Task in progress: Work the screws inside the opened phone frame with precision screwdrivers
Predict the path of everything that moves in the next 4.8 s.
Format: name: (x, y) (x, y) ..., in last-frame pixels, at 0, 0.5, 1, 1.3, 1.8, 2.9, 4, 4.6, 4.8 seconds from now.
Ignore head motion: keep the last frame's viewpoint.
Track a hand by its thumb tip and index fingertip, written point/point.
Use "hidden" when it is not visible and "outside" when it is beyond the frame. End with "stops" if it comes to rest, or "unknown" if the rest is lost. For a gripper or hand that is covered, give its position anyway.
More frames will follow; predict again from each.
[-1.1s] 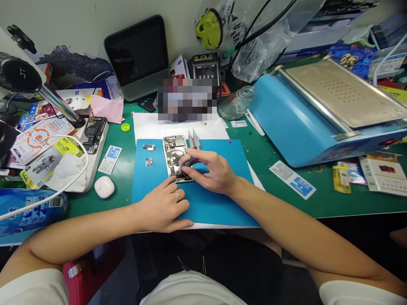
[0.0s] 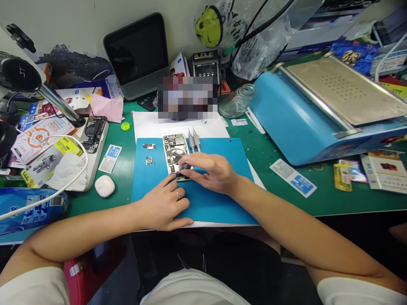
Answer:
dark gray precision screwdriver: (184, 167) (184, 166) (185, 166) (184, 166) (185, 166) (184, 166) (184, 165) (187, 161) (190, 157)
right hand: (183, 172)/(183, 162) (184, 171)/(181, 161) (182, 171)/(182, 161) (185, 169)/(182, 160) (187, 168)/(183, 158) (188, 169)/(181, 156) (184, 170)/(180, 154) (186, 166)/(184, 147) (187, 164)/(187, 145)

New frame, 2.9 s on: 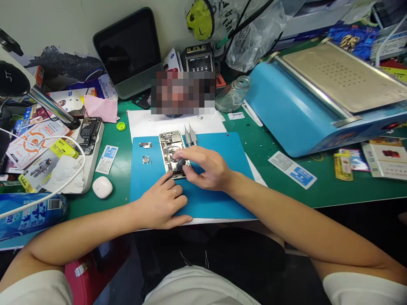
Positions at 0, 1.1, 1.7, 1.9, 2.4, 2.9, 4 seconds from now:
dark gray precision screwdriver: (179, 164) (179, 163) (182, 159) (185, 155) (184, 155) (183, 155) (186, 151)
right hand: (183, 167)/(175, 155) (180, 168)/(174, 153) (182, 164)/(178, 145) (182, 162)/(181, 143) (181, 164)/(180, 142) (179, 165)/(178, 142) (182, 160)/(183, 138)

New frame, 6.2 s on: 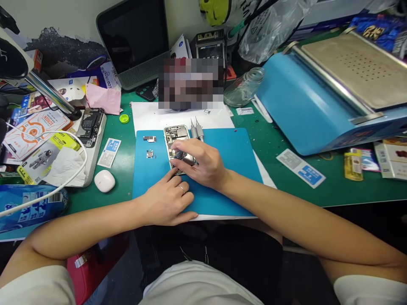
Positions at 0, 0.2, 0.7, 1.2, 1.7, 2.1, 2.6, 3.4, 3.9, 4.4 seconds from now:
dark gray precision screwdriver: (179, 156) (179, 155) (178, 159) (179, 156) (184, 151) (182, 150) (183, 152) (184, 147) stops
right hand: (174, 161)/(175, 145) (177, 159)/(174, 145) (174, 163)/(173, 149) (180, 158)/(177, 141) (182, 155)/(182, 134) (180, 156)/(179, 135) (180, 157)/(179, 137) (182, 154)/(180, 132) stops

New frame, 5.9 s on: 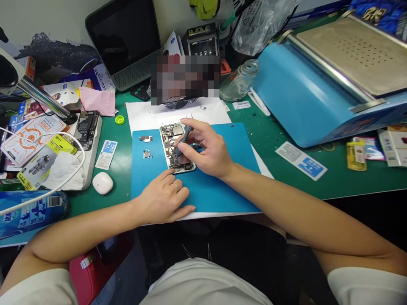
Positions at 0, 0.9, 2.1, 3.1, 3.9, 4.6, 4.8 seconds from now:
dark gray precision screwdriver: (184, 138) (181, 140) (226, 109) (209, 122) (205, 119) stops
right hand: (179, 146)/(179, 122) (180, 144)/(180, 122) (210, 118)/(219, 93) (212, 127)/(199, 132) (201, 135)/(195, 138) (193, 146)/(195, 144) (197, 144)/(193, 142)

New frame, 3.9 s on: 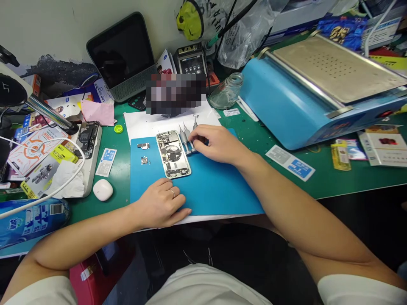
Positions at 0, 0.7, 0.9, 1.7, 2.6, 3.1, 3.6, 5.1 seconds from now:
silver-gray precision screwdriver: (184, 141) (184, 141) (184, 141) (184, 141) (184, 141) (184, 139) (186, 139) (218, 121)
right hand: (195, 142)/(189, 145) (189, 153)/(190, 151) (192, 151)/(188, 148) (193, 153)/(189, 151) (193, 153)/(192, 153) (192, 149)/(193, 149) (193, 149)/(195, 149) (229, 103)/(217, 105)

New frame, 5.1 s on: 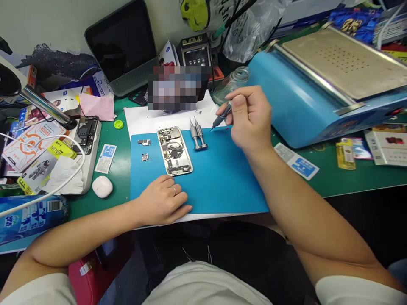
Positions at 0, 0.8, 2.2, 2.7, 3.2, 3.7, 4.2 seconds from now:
silver-gray precision screwdriver: (223, 116) (185, 155) (179, 163) (179, 163) (177, 165) stops
right hand: (235, 97)/(222, 100) (179, 163)/(180, 145) (175, 170)/(172, 154) (174, 169)/(170, 154) (173, 172)/(169, 157) (173, 171)/(165, 158) (173, 170)/(166, 155)

